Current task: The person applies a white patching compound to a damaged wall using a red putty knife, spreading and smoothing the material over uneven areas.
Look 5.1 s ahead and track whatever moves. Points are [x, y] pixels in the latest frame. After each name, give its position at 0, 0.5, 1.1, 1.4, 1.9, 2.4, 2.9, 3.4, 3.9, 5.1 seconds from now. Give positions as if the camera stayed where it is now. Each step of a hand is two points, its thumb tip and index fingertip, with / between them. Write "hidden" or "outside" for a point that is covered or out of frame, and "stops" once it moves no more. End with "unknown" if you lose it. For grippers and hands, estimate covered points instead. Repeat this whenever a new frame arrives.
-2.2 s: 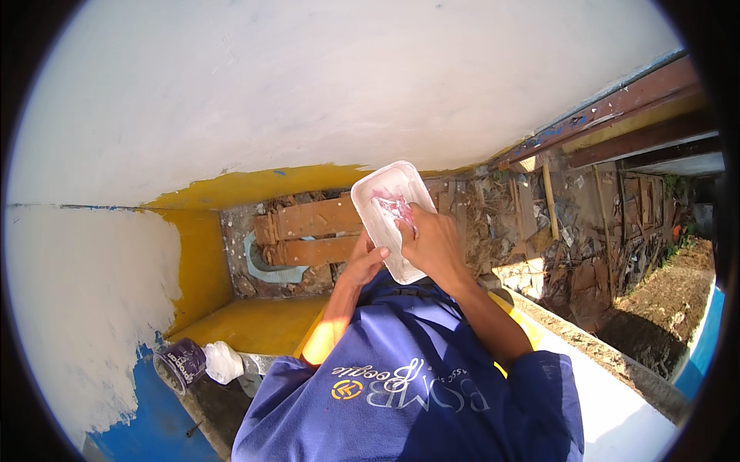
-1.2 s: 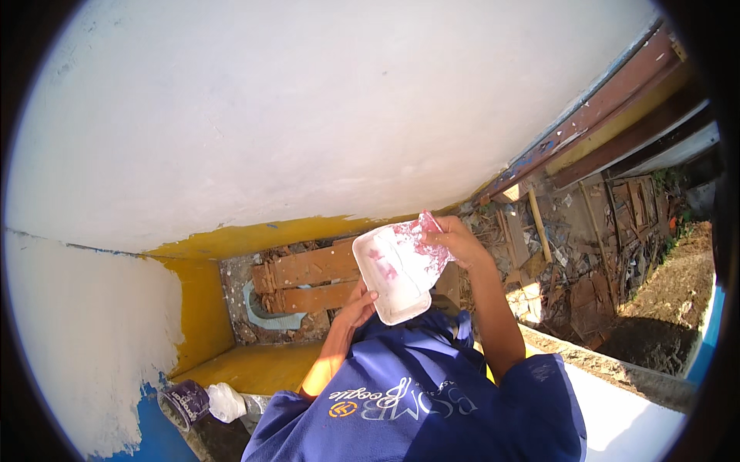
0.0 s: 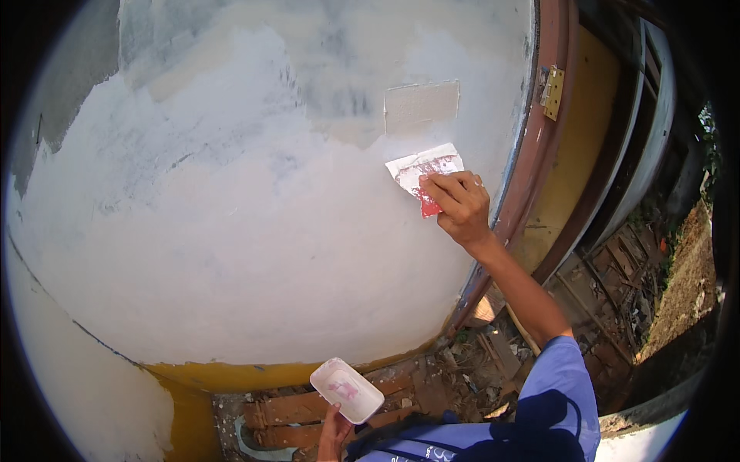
red putty knife smeared with white: [425, 176] [421, 155] [428, 143] [445, 35] [451, 148] [470, 98] [446, 174] [452, 122] [433, 159] [422, 47]
right hand: [445, 195]/[427, 179] [442, 173]/[423, 160] [446, 169]/[427, 149] [475, 62]/[453, 39] [467, 172]/[451, 149] [492, 126]/[475, 98] [470, 195]/[452, 177] [469, 146]/[449, 121] [454, 184]/[435, 167] [460, 65]/[432, 46]

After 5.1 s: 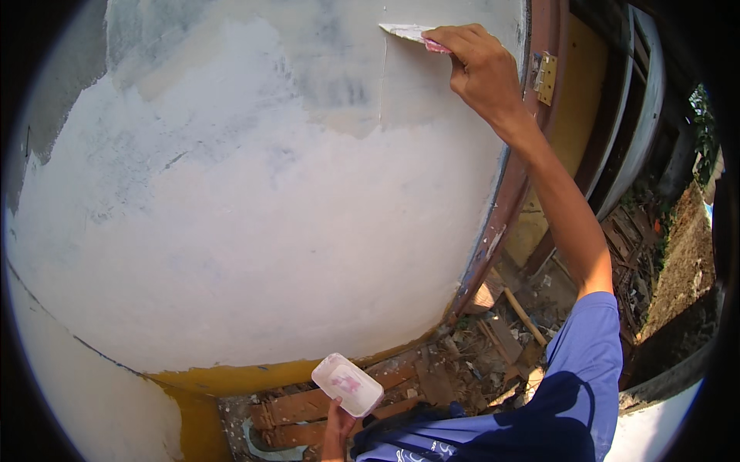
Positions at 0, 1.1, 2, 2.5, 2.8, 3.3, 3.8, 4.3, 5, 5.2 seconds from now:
white rectangular plastic tray: [347, 385] [337, 388] [333, 387] [339, 385] [341, 383] [328, 386] stops
red putty knife smeared with white: [419, 36] [451, 87] [443, 129] [410, 179] [425, 79] [376, 117] [445, 96] [354, 179] [388, 64] [341, 160]
left hand: [341, 398]/[347, 382] [330, 401]/[337, 386] [326, 402]/[333, 386] [331, 399]/[339, 384] [333, 397]/[341, 382] [320, 400]/[328, 385] [313, 399]/[322, 384] stops
right hand: [457, 53]/[429, 34] [481, 106]/[459, 83] [465, 155]/[449, 131] [432, 200]/[411, 183] [448, 106]/[434, 80] [392, 152]/[371, 126] [452, 116]/[446, 93] [385, 202]/[357, 180] [411, 104]/[394, 73] [365, 187]/[339, 165]

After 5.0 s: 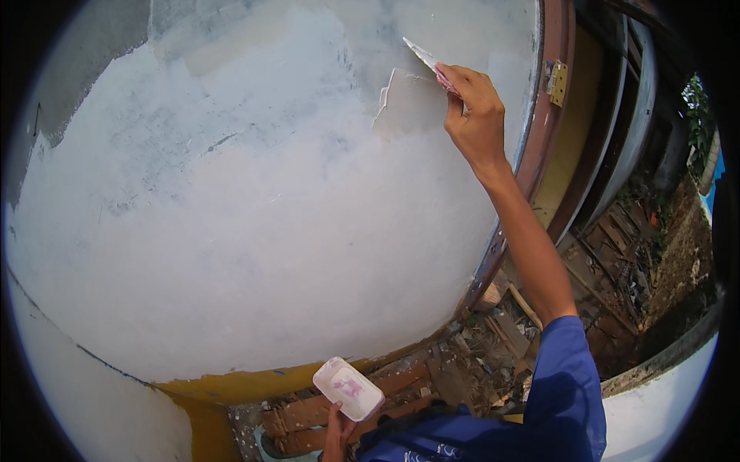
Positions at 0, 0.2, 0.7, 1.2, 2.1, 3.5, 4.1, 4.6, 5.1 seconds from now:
white rectangular plastic tray: [348, 389] [351, 388] [352, 387] [359, 387] [364, 392] [365, 388] [355, 387] [361, 390] [366, 387]
red putty knife smeared with white: [434, 66] [387, 152] [444, 90] [429, 100] [402, 192] [457, 100] [423, 98] [406, 125] [390, 99]
left hand: [340, 403]/[346, 387] [343, 403]/[348, 385] [345, 403]/[351, 386] [352, 402]/[357, 387] [358, 407]/[362, 391] [359, 403]/[364, 388] [349, 402]/[353, 386] [354, 404]/[360, 390] [359, 401]/[365, 387]
right hand: [451, 103]/[440, 74] [408, 178]/[387, 156] [461, 118]/[449, 92] [440, 132]/[426, 104] [425, 208]/[410, 189] [461, 131]/[454, 103] [447, 122]/[433, 94] [429, 150]/[408, 138] [414, 120]/[389, 108]

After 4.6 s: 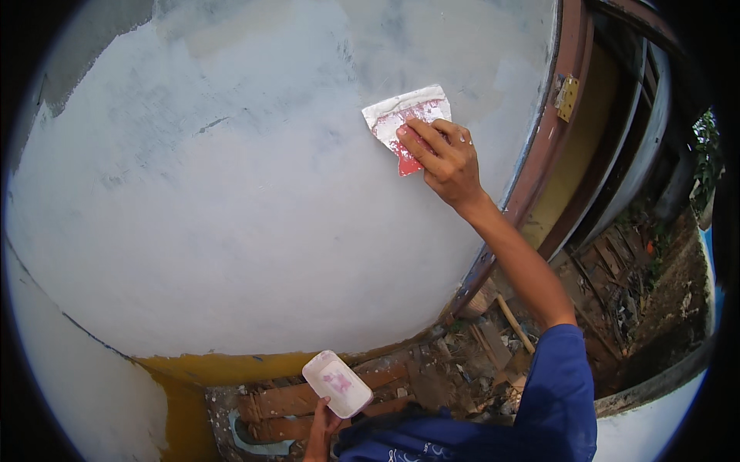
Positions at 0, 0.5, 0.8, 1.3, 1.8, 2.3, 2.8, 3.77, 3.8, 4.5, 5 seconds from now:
red putty knife smeared with white: [407, 124] [391, 95] [424, 193] [422, 206] [404, 168] [494, 98] [476, 108] [487, 111] [496, 98] [475, 122] [497, 100]
right hand: [428, 151]/[407, 136] [414, 119]/[390, 104] [442, 209]/[424, 198] [438, 223]/[419, 208] [421, 195]/[402, 174] [506, 128]/[499, 102] [479, 140]/[471, 110] [495, 142]/[490, 118] [503, 128]/[498, 103] [479, 149]/[476, 125] [507, 128]/[500, 104]

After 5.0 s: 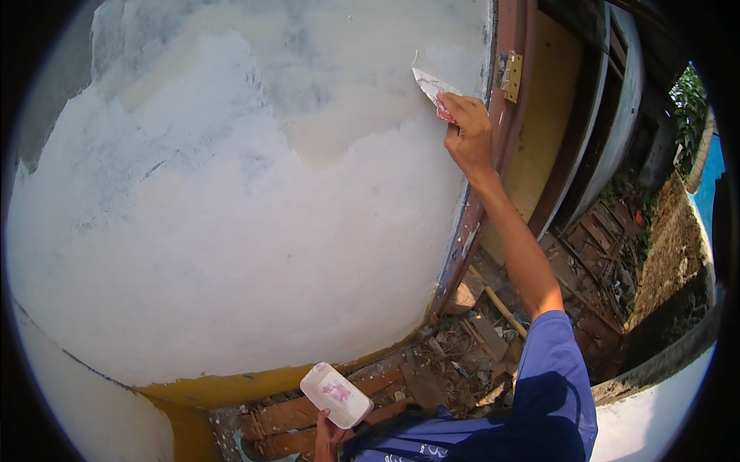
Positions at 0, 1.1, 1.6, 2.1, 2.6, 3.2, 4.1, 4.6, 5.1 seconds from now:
white rectangular plastic tray: [335, 395] [330, 394] [335, 377] [326, 386] [320, 392] [334, 390] [337, 385] [339, 383] [344, 381]
red putty knife smeared with white: [438, 92] [440, 70] [357, 341] [324, 374] [312, 390] [321, 382] [340, 369] [360, 355] [364, 326]
left hand: [329, 411]/[335, 393] [323, 410]/[330, 394] [330, 393]/[324, 373] [326, 405]/[308, 380] [316, 410]/[309, 386] [328, 410]/[318, 384] [335, 402]/[320, 381] [335, 400]/[321, 380] [340, 397]/[325, 382]
right hand: [454, 119]/[441, 96] [458, 97]/[447, 73] [364, 342]/[367, 342] [331, 380]/[333, 372] [313, 393]/[322, 392] [324, 386]/[328, 382] [341, 374]/[342, 369] [358, 354]/[358, 349] [370, 325]/[370, 321]

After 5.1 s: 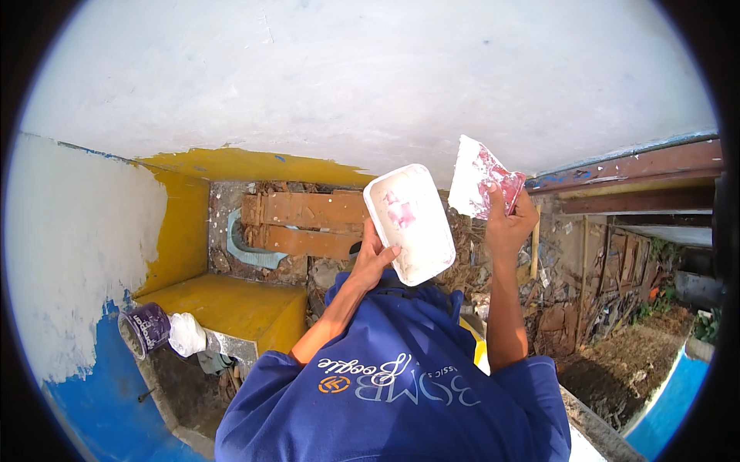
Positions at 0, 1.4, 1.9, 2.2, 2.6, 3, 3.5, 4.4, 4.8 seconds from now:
white rectangular plastic tray: [409, 224] [406, 218] [399, 222] [394, 219] [410, 223] [412, 223] [409, 216] [372, 218] [355, 214]
red putty knife smeared with white: [484, 181] [441, 203] [403, 215] [421, 225] [420, 212] [415, 222] [418, 224] [526, 191] [525, 150]
left hand: [399, 244]/[382, 210] [415, 247]/[383, 212] [407, 249]/[376, 210] [395, 252]/[369, 209] [404, 247]/[383, 204] [399, 239]/[387, 207] [397, 227]/[390, 200] [351, 224]/[359, 204] [334, 225]/[342, 205]
right hand: [493, 186]/[496, 180] [435, 206]/[444, 205] [410, 223]/[411, 214] [421, 230]/[425, 221] [429, 210]/[429, 203] [420, 217]/[420, 210] [433, 220]/[435, 216] [534, 199]/[534, 190] [531, 149]/[530, 148]

